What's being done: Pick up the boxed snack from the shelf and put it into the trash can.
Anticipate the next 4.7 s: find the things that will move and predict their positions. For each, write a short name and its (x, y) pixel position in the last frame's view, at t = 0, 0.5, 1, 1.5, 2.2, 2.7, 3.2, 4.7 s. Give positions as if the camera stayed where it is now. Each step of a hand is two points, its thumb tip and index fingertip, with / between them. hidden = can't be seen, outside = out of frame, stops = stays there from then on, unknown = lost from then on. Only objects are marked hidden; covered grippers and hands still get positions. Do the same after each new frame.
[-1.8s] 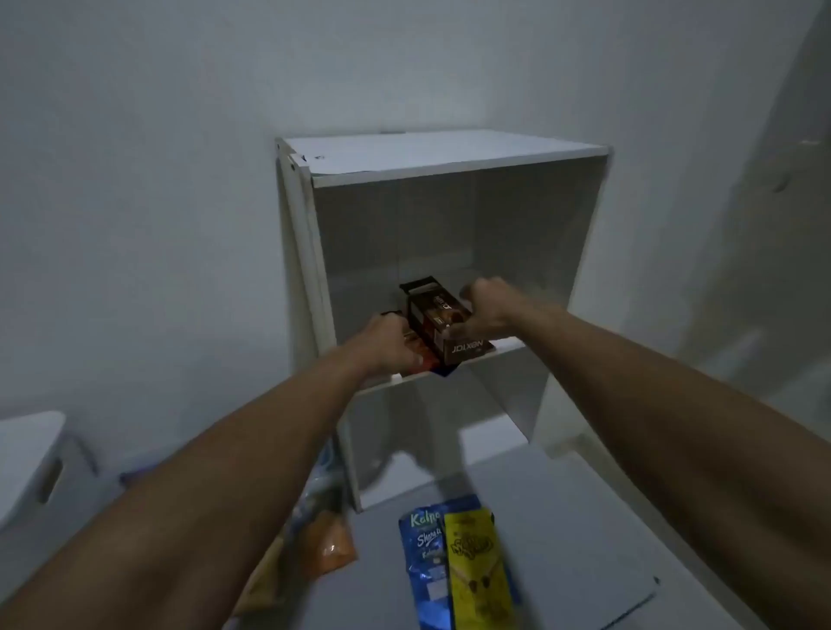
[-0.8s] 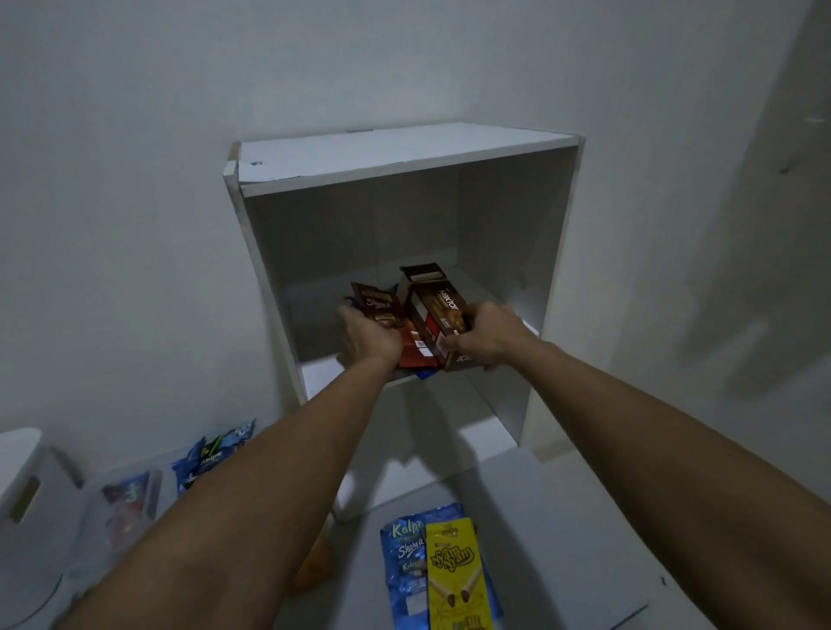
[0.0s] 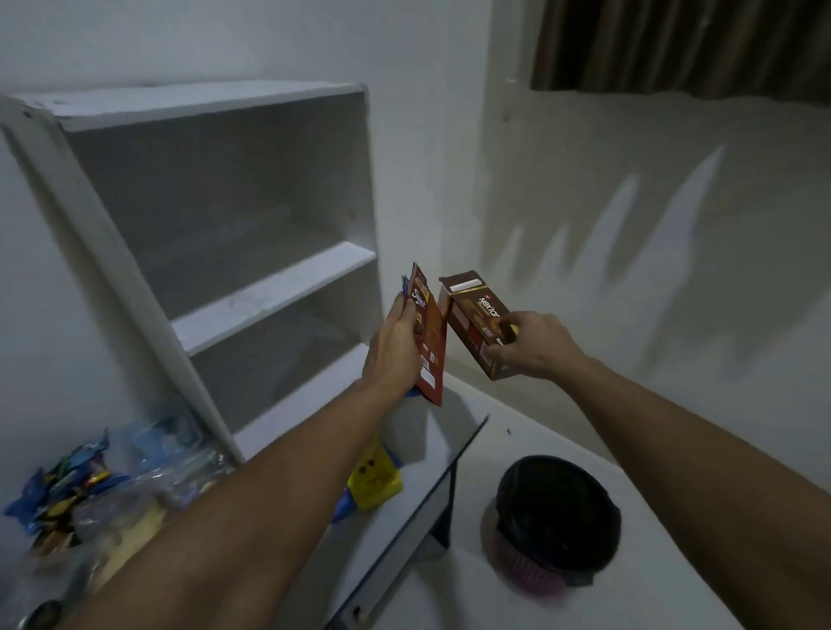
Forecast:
brown snack box: (478, 321) (568, 427) (581, 493) (557, 520) (555, 537) stops
flat red snack packaging: (428, 334) (522, 419) (542, 475) (545, 497) (538, 525) stops
blue Kalpa snack packet: (344, 504) (344, 504) (344, 504) (344, 504) (344, 504) (344, 504) (323, 473) (538, 500)
yellow snack box: (374, 477) (374, 477) (374, 477) (374, 477) (374, 477) (374, 477) (358, 454) (592, 508)
left hand: (421, 326)/(416, 290) (516, 411)/(514, 380) (546, 454)/(543, 449) (550, 487)/(540, 469) (512, 419)/(494, 395) (351, 456)/(340, 454) (321, 501)/(317, 490) (552, 470)/(553, 465)
right hand: (486, 346)/(496, 324) (584, 444)/(594, 430) (590, 491)/(599, 483) (578, 488)/(589, 499) (531, 412)/(540, 396) (395, 446)/(405, 422) (348, 504)/(370, 464) (589, 497)/(609, 491)

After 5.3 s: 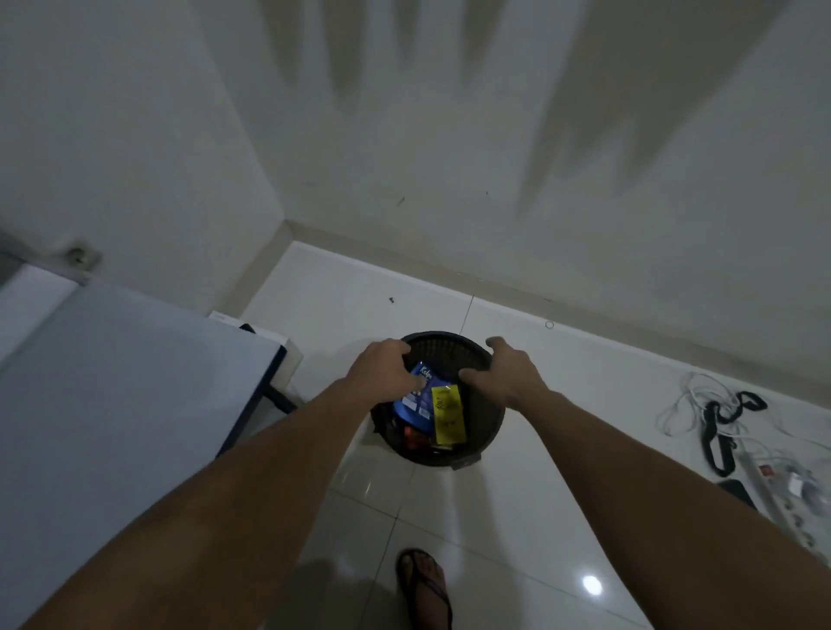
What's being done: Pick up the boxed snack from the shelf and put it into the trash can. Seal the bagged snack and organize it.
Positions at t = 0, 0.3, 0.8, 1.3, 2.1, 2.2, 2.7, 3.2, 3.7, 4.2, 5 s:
left hand: (425, 385)/(407, 356) (360, 391)/(332, 335) outside unknown
right hand: (460, 371)/(488, 346) (384, 366)/(421, 307) outside unknown

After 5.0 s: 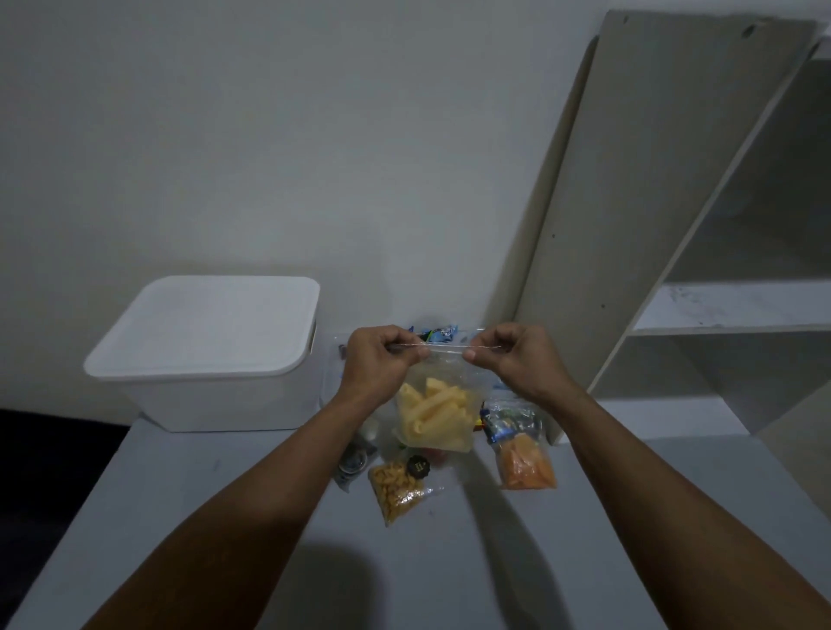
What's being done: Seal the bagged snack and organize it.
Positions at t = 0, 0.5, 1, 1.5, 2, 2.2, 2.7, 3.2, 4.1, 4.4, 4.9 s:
zip bag of yellow snack sticks: (438, 405) (429, 396) (432, 390) (422, 379) (404, 379) (399, 370) (403, 378) (379, 401) (242, 468) (242, 448) (252, 440)
left hand: (426, 350)/(424, 344) (427, 348)/(421, 340) (423, 344)/(418, 339) (401, 332)/(400, 326) (372, 322)/(373, 317) (363, 310)/(347, 313) (392, 327)/(395, 338) (378, 363)/(380, 366) (217, 438)/(222, 433) (220, 417)/(221, 414) (240, 424)/(204, 409)
right hand: (464, 355)/(470, 352) (438, 342)/(439, 341) (435, 335)/(435, 337) (443, 340)/(445, 338) (438, 336)/(441, 331) (432, 338)/(434, 329) (435, 350)/(432, 347) (404, 359)/(403, 366) (280, 426)/(278, 422) (295, 398)/(291, 394) (379, 391)/(393, 381)

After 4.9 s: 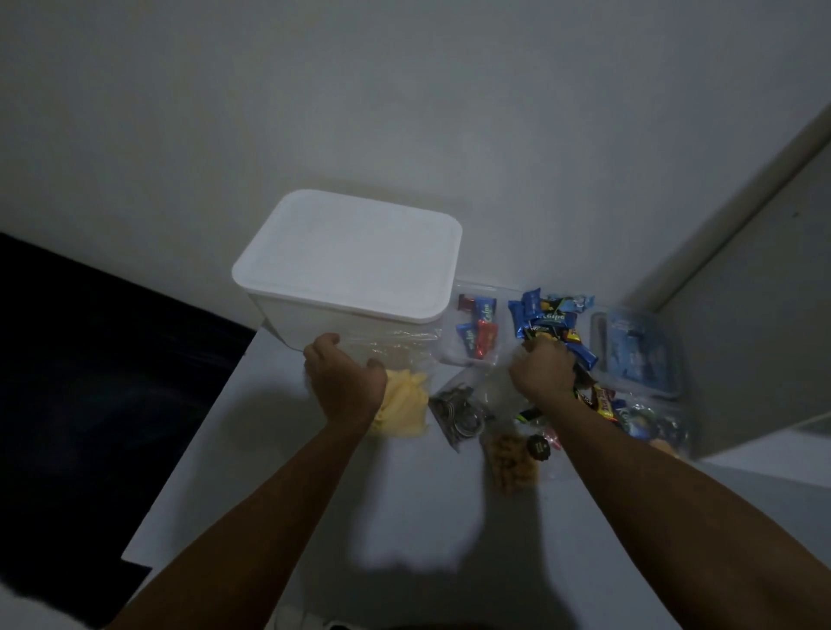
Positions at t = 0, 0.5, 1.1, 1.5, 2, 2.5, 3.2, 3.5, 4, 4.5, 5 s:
zip bag of dark cookies: (465, 409) (478, 420) (510, 431) (553, 403) (566, 403) (579, 403) (594, 403) (606, 400) (620, 418) (606, 420) (635, 410)
left hand: (372, 364)/(339, 341) (488, 385)/(484, 389) (493, 396)/(498, 406) (504, 349)/(508, 339) (540, 327)/(548, 320) (558, 325)/(556, 320) (544, 318)/(552, 314) (558, 319)/(561, 317) (563, 326)/(561, 320) (524, 325)/(515, 316) (535, 318)/(488, 319)
right hand: (511, 358)/(525, 350) (518, 398)/(516, 388) (540, 387)/(534, 397) (553, 343)/(545, 351) (570, 337)/(575, 341) (578, 322)/(580, 322) (575, 318)/(573, 321) (570, 320)/(571, 320) (578, 328)/(578, 319) (591, 340)/(592, 329) (584, 334)/(584, 334)

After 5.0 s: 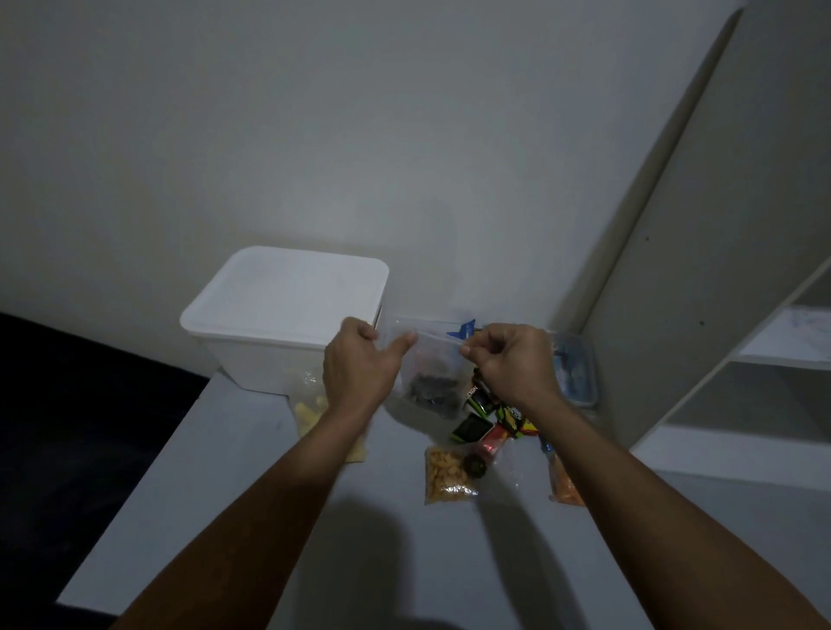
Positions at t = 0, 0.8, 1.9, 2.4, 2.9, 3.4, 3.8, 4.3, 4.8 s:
zip bag of dark cookies: (436, 381) (410, 396) (353, 442) (384, 461) stops
zip bag of small crackers with black label: (458, 472) (458, 472) (458, 472) (458, 472) (472, 460) (432, 465) (451, 444) (450, 424) (454, 403)
left hand: (417, 333)/(383, 338) (408, 366)/(414, 370) (337, 420)/(326, 409) (423, 429)/(413, 439) (453, 473)/(453, 468) (437, 429)/(431, 440) (423, 416)/(421, 392) (436, 377)/(435, 371) (445, 361)/(444, 353)
right hand: (463, 344)/(465, 345) (444, 362)/(442, 370) (396, 368)/(400, 369) (503, 450)/(512, 457) (503, 454)/(495, 454) (453, 446)/(447, 442) (464, 413)/(452, 415) (460, 387)/(460, 380) (465, 361)/(465, 356)

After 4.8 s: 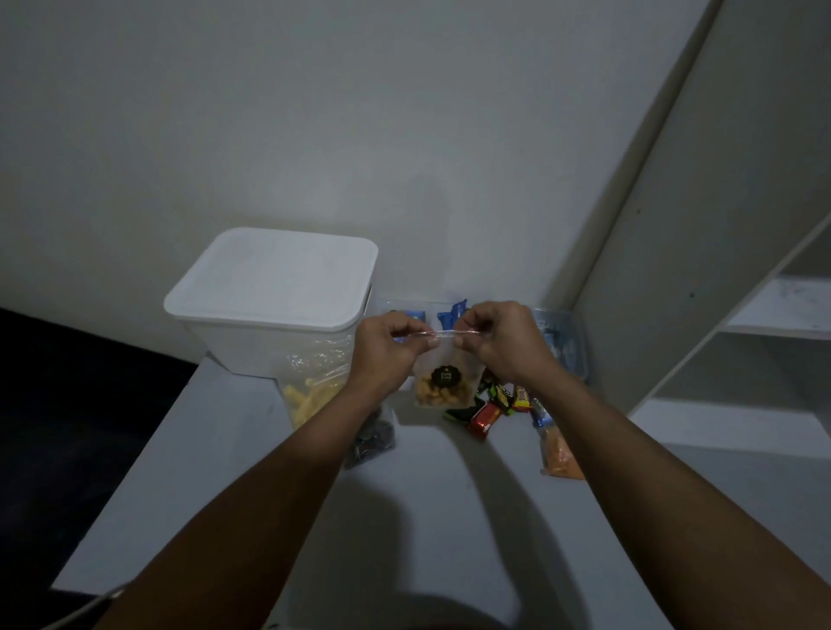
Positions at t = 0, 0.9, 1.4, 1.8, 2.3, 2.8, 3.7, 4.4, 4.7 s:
zip bag of small crackers with black label: (444, 379) (440, 372) (442, 375) (433, 367) (438, 367) (441, 368) (435, 369) (420, 420) (391, 437)
left hand: (435, 338)/(434, 330) (438, 324)/(435, 319) (434, 327)/(433, 321) (433, 322)/(435, 319) (437, 326)/(440, 322) (421, 329)/(418, 325) (426, 328)/(429, 332) (394, 405)/(398, 407) (374, 437)/(374, 437)
right hand: (455, 337)/(455, 333) (455, 327)/(457, 326) (461, 326)/(462, 327) (464, 325)/(466, 326) (462, 324)/(463, 325) (467, 328)/(469, 327) (450, 342)/(454, 325) (428, 356)/(433, 375) (411, 397)/(406, 401)

